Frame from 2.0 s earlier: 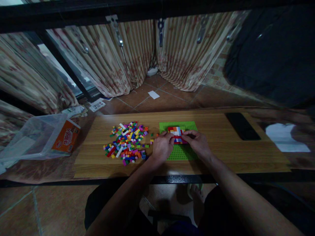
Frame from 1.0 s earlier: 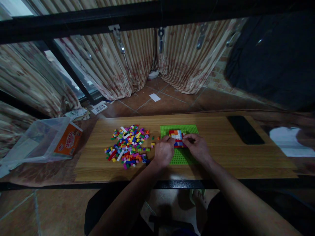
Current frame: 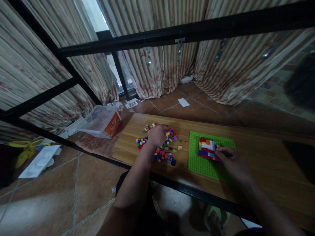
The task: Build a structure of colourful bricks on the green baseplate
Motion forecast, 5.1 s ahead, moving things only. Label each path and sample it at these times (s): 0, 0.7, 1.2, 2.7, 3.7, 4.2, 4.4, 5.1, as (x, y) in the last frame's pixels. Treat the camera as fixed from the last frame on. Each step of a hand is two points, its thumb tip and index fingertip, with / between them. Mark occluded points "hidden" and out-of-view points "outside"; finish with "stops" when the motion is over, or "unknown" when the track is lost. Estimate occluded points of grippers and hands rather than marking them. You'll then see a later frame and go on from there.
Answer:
left hand: (164, 133)/(168, 133) (172, 132)/(171, 132) (204, 147)/(204, 145) (200, 148)/(203, 147) (200, 150)/(205, 148) (190, 141)/(194, 139) (173, 133)/(176, 132) (165, 137)/(168, 134)
right hand: (216, 151)/(216, 151) (215, 150)/(215, 151) (220, 146)/(217, 148) (216, 147)/(212, 144) (217, 153)/(206, 149) (218, 155)/(208, 147) (216, 154)/(208, 149) (215, 151)/(211, 149)

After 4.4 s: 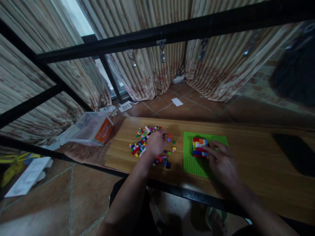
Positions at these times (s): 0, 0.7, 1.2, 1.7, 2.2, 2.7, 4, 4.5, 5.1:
small yellow brick: hidden hidden (169, 135) (196, 150) (175, 132) (174, 134) (195, 142) stops
left hand: (165, 135)/(169, 134) (159, 140)/(162, 136) (167, 139)/(170, 137) (198, 155)/(196, 153) (180, 137)/(177, 134) (176, 137)/(176, 132) (196, 146)/(195, 142) (194, 143)/(195, 143) (195, 143)/(196, 146)
right hand: (210, 153)/(201, 148) (208, 151)/(205, 148) (207, 150)/(204, 147) (197, 153)/(197, 157) (184, 157)/(184, 161) (173, 150)/(169, 149) (212, 147)/(207, 145) (211, 145)/(210, 140) (208, 147)/(209, 141)

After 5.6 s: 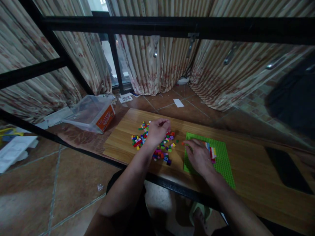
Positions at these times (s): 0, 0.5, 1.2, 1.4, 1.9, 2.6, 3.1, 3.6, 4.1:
small green brick: (177, 141) (175, 140) (202, 146) (201, 147) hidden hidden hidden hidden hidden
left hand: (171, 123)/(173, 124) (172, 123)/(175, 124) (193, 158)/(194, 150) (198, 164)/(196, 151) (199, 165)/(198, 154) (200, 166)/(197, 153) (200, 167)/(198, 153) (199, 166)/(197, 153) (199, 168)/(196, 156)
right hand: (188, 145)/(183, 144) (176, 142)/(175, 143) (202, 148)/(199, 148) (201, 148)/(198, 148) (200, 148)/(197, 150) (203, 147)/(202, 147) (200, 148)/(200, 148) stops

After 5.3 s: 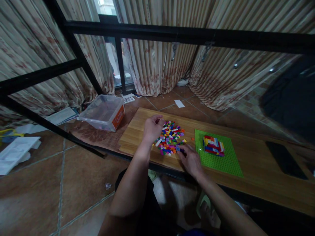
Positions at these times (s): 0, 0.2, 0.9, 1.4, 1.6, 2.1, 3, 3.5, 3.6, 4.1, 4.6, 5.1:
light blue square brick: (178, 149) (178, 142) (204, 153) (213, 150) (216, 149) (216, 148) (214, 148) (216, 148) (216, 148) (210, 147) stops
left hand: (163, 120)/(164, 118) (161, 119)/(161, 117) (190, 141)/(192, 141) (208, 158)/(210, 153) (208, 157)/(210, 152) (208, 157)/(211, 149) (210, 158)/(211, 149) (210, 158)/(211, 149) (210, 158)/(211, 149) (207, 159)/(207, 148) (206, 158)/(206, 147) (207, 158)/(204, 149)
right hand: (179, 151)/(177, 148) (177, 145)/(177, 144) (203, 155)/(204, 155) unknown

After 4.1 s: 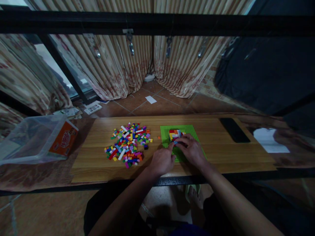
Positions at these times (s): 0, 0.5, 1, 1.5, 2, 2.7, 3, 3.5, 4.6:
small orange brick: (159, 138) (159, 138) (159, 138) (159, 138) (159, 138) (158, 134) (176, 131) (172, 136) (174, 137)
left hand: (174, 156)/(173, 144) (173, 156)/(172, 143) (173, 156)/(171, 145) (175, 157)/(172, 145) (172, 155)/(170, 149) (145, 134)/(145, 130) (156, 142)/(158, 139) (170, 151)/(170, 145) (174, 153)/(173, 147)
right hand: (177, 143)/(175, 142) (176, 143)/(174, 141) (175, 143)/(173, 142) (176, 147)/(172, 143) (178, 148)/(172, 141) (159, 136)/(158, 138) (174, 132)/(175, 132) (174, 139)/(169, 138) (175, 137)/(171, 134)

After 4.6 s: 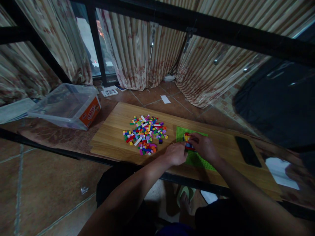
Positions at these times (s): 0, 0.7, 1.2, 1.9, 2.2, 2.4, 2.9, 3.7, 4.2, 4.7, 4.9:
dark blue square brick: (160, 141) (160, 141) (160, 141) (160, 140) (168, 143) (178, 148) (189, 151) (203, 149) (201, 146) stops
left hand: (187, 154)/(185, 148) (187, 155)/(185, 147) (179, 145)/(179, 139) (157, 122)/(158, 119) (169, 136)/(168, 140) (178, 145)/(179, 148) (191, 149)/(189, 149) (164, 138)/(164, 140) (164, 138)/(163, 139) stops
right hand: (190, 140)/(187, 136) (189, 141)/(186, 138) (192, 138)/(190, 137) (160, 142)/(158, 139) (169, 146)/(167, 140) (177, 149)/(177, 142) (190, 152)/(189, 148) (206, 151)/(206, 150) (203, 148)/(200, 147) (205, 145)/(202, 147) (202, 146)/(201, 147)

